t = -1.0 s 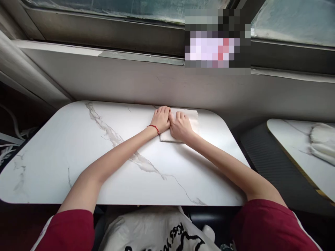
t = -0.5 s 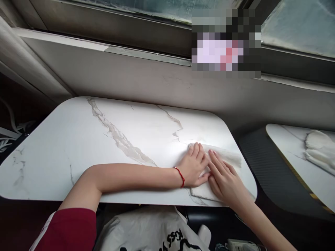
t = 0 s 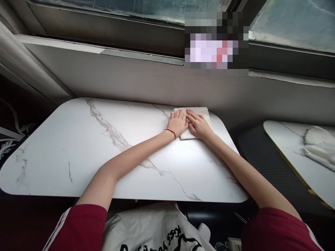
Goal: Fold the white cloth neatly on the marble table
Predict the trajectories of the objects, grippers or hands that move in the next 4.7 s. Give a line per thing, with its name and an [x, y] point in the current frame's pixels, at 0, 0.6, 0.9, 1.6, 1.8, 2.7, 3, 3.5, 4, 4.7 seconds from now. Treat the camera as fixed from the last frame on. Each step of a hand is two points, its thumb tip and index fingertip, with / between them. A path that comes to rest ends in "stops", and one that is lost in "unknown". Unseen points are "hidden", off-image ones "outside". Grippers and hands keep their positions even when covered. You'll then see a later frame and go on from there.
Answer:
folded white cloth: [192, 123] [220, 157] [226, 167] [193, 117] [192, 123] [161, 122] [152, 113] [138, 161] [121, 125] [114, 117]
left hand: [189, 123]/[185, 115] [212, 172]/[209, 145] [217, 191]/[215, 155] [183, 126]/[183, 113] [182, 128]/[180, 120] [153, 131]/[152, 120] [142, 121]/[143, 110] [128, 167]/[131, 161] [125, 126]/[125, 117] [114, 128]/[111, 114]
right hand: [190, 123]/[185, 118] [215, 158]/[208, 144] [223, 166]/[214, 152] [190, 117]/[186, 112] [188, 123]/[185, 117] [155, 126]/[153, 118] [146, 115]/[146, 110] [131, 168]/[132, 160] [115, 129]/[115, 124] [110, 121]/[111, 118]

